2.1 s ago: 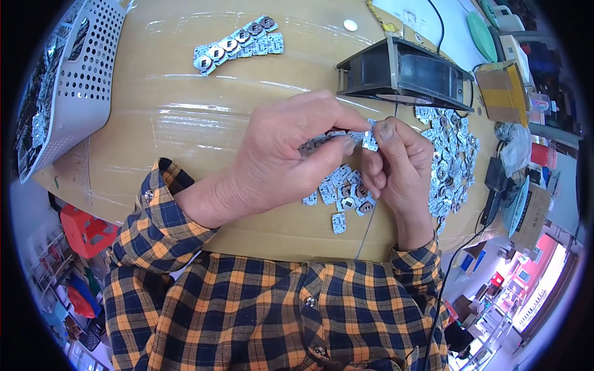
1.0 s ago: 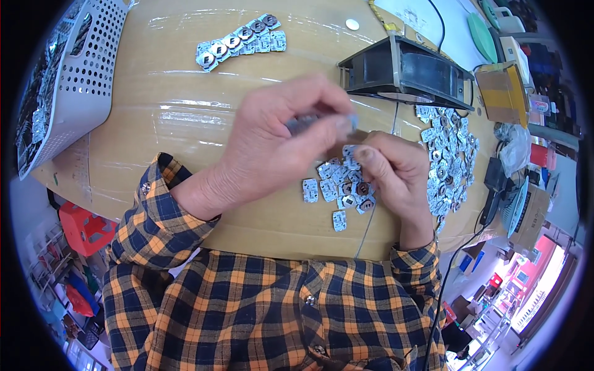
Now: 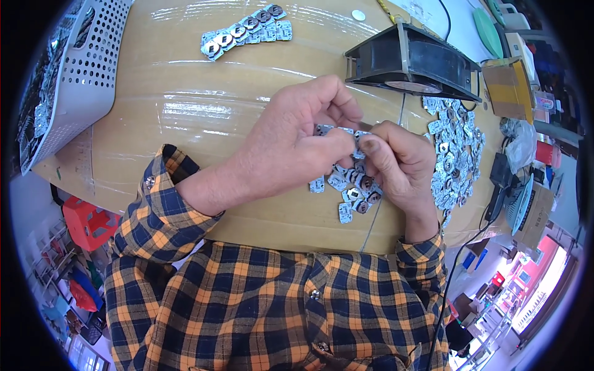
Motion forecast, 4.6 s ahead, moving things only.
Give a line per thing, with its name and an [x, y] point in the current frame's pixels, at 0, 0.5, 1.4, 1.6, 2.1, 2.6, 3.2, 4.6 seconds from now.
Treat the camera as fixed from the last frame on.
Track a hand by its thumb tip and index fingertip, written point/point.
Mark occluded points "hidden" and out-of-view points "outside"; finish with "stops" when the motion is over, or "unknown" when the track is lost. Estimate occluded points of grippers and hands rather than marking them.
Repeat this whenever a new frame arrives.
strip of small circuit boards: [342, 136] [343, 131] [347, 117] [346, 121] [344, 131] [342, 130] [350, 126] [351, 112]
left hand: [349, 136]/[354, 127] [370, 133]/[365, 134] [351, 127]/[362, 109] [359, 158]/[377, 146] [350, 131]/[364, 118] [353, 135]/[360, 128] [359, 133]/[371, 122] [353, 105]/[363, 109]
right hand: [365, 137]/[363, 155] [401, 122]/[389, 156] [391, 115]/[386, 148] [397, 109]/[392, 141] [388, 113]/[384, 146] [387, 125]/[375, 148] [389, 128]/[378, 147] [405, 110]/[391, 139]

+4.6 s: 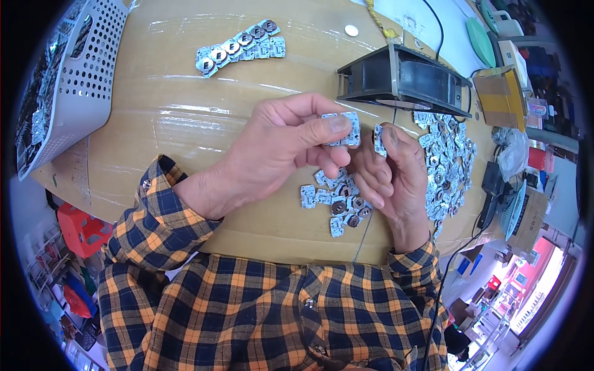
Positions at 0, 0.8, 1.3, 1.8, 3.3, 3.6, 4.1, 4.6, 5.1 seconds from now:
strip of small circuit boards: [342, 129] [342, 130] [345, 133] [349, 138] [354, 137] [353, 135] [366, 157] [351, 144] [354, 137]
left hand: [343, 123]/[353, 126] [341, 137]/[352, 124] [339, 134]/[352, 123] [347, 141]/[356, 129] [345, 143]/[352, 133] [343, 142]/[351, 130] [348, 163]/[362, 151] [343, 147]/[353, 135] [349, 143]/[350, 137]
right hand: [395, 125]/[381, 154] [376, 129]/[373, 159] [378, 123]/[373, 155] [357, 153]/[354, 170] [379, 134]/[375, 163] [381, 132]/[374, 163] [397, 121]/[384, 151] [382, 129]/[376, 158] [373, 148]/[368, 162]

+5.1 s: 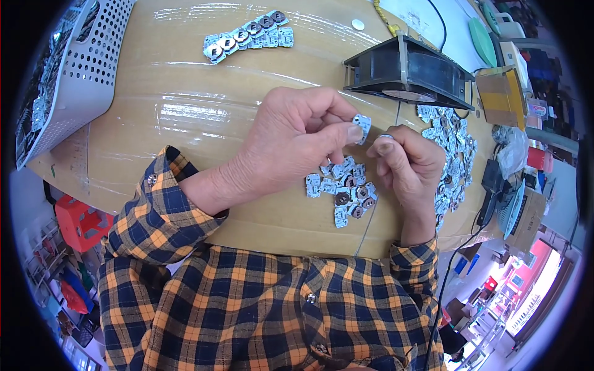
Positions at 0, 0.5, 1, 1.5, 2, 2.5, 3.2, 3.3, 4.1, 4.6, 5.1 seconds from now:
strip of small circuit boards: [361, 128] [372, 149] [372, 133] hidden hidden hidden hidden hidden hidden hidden hidden
strip of circuit boards with round metal contacts: [245, 35] [245, 35] [245, 35] [245, 35] [261, 24] [256, 35] [333, 148] [337, 146] [352, 130] [346, 124] [335, 119]
silver coin cell battery: [386, 137] hidden hidden hidden [382, 125] [314, 185] hidden hidden hidden hidden hidden
left hand: [356, 133]/[357, 127] [368, 141]/[365, 148] [362, 142]/[364, 127] [339, 137]/[324, 123] [261, 32]/[246, 26] [256, 17]/[251, 26] [341, 151]/[334, 152] [347, 150]/[340, 151] [337, 130]/[355, 118] [339, 126]/[353, 113] [339, 125]/[348, 113]
right hand: [380, 139]/[374, 154] [389, 131]/[378, 160] [390, 118]/[377, 148] [403, 123]/[389, 149] [385, 126]/[370, 147] [326, 186]/[332, 180] [375, 150]/[362, 169] [376, 148]/[364, 167] [383, 126]/[372, 153] [388, 132]/[379, 160] [378, 136]/[369, 157]

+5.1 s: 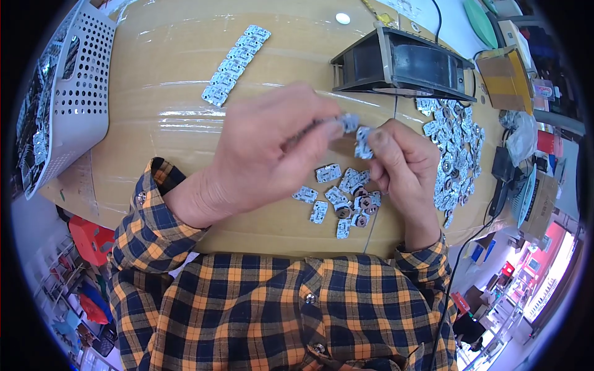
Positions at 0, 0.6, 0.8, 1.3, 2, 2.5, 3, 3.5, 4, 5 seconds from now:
strip of circuit boards with round metal contacts: [320, 127] [323, 157] [328, 152] [326, 147] [322, 135] [319, 127] [325, 148] [332, 145] [334, 135] hidden
left hand: [327, 131]/[334, 118] [336, 161]/[340, 158] [346, 158]/[341, 154] [334, 145]/[348, 136] [331, 137]/[349, 130] [325, 125]/[340, 118] [332, 150]/[350, 146] [342, 147]/[352, 139] [343, 141]/[337, 139] [333, 144]/[348, 130]
right hand: [372, 137]/[365, 159] [367, 154]/[365, 168] [361, 160]/[362, 166] [378, 131]/[368, 156] [377, 136]/[370, 160] [370, 136]/[364, 155] [371, 147]/[361, 162] [359, 151]/[360, 159] [369, 140]/[361, 151] [381, 128]/[377, 154]

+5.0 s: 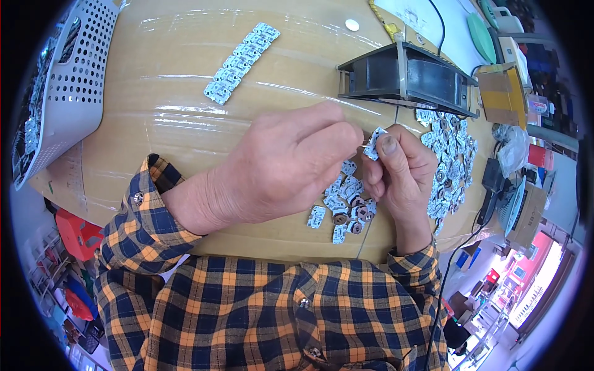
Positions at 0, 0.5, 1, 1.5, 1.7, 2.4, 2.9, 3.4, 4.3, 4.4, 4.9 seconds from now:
strip of circuit boards with round metal contacts: hidden hidden hidden [343, 127] [342, 137] [348, 145] [353, 151] [345, 145] [347, 139] [350, 142] [352, 147]
left hand: [336, 150]/[354, 138] [334, 143]/[350, 133] [335, 137]/[352, 124] [337, 127]/[348, 118] [339, 146]/[348, 140] [345, 146]/[356, 143] [336, 145]/[355, 144] [346, 156]/[354, 153] [347, 147]/[360, 133] [341, 145]/[359, 132] [344, 149]/[361, 134]
right hand: [383, 136]/[376, 162] [378, 135]/[370, 164] [375, 130]/[370, 157] [359, 151]/[353, 167] [368, 148]/[360, 159] [366, 149]/[363, 158] [366, 156]/[355, 166] [369, 152]/[361, 160] [387, 137]/[376, 166] stops

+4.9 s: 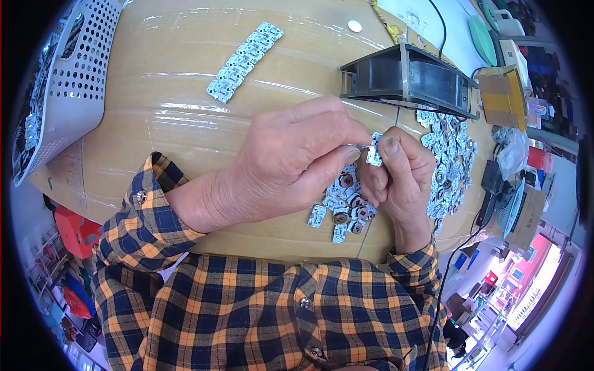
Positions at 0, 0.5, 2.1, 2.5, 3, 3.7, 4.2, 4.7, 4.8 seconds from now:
strip of circuit boards with round metal contacts: [355, 147] [355, 140] [360, 144] [358, 141] [356, 150] [362, 158] [371, 159] [371, 157] [371, 164]
left hand: [346, 149]/[364, 134] [352, 152]/[364, 139] [349, 148]/[367, 135] [346, 147]/[364, 133] [346, 147]/[359, 143] [355, 156]/[364, 145] [362, 152]/[372, 144] [358, 169]/[360, 157] [357, 175]/[356, 164]
right hand: [389, 138]/[380, 169] [367, 159]/[368, 170] [388, 140]/[374, 167] [384, 142]/[371, 170] [382, 143]/[373, 172] [374, 156]/[365, 174] [386, 146]/[373, 177] [388, 142]/[381, 176] [390, 144]/[383, 176]

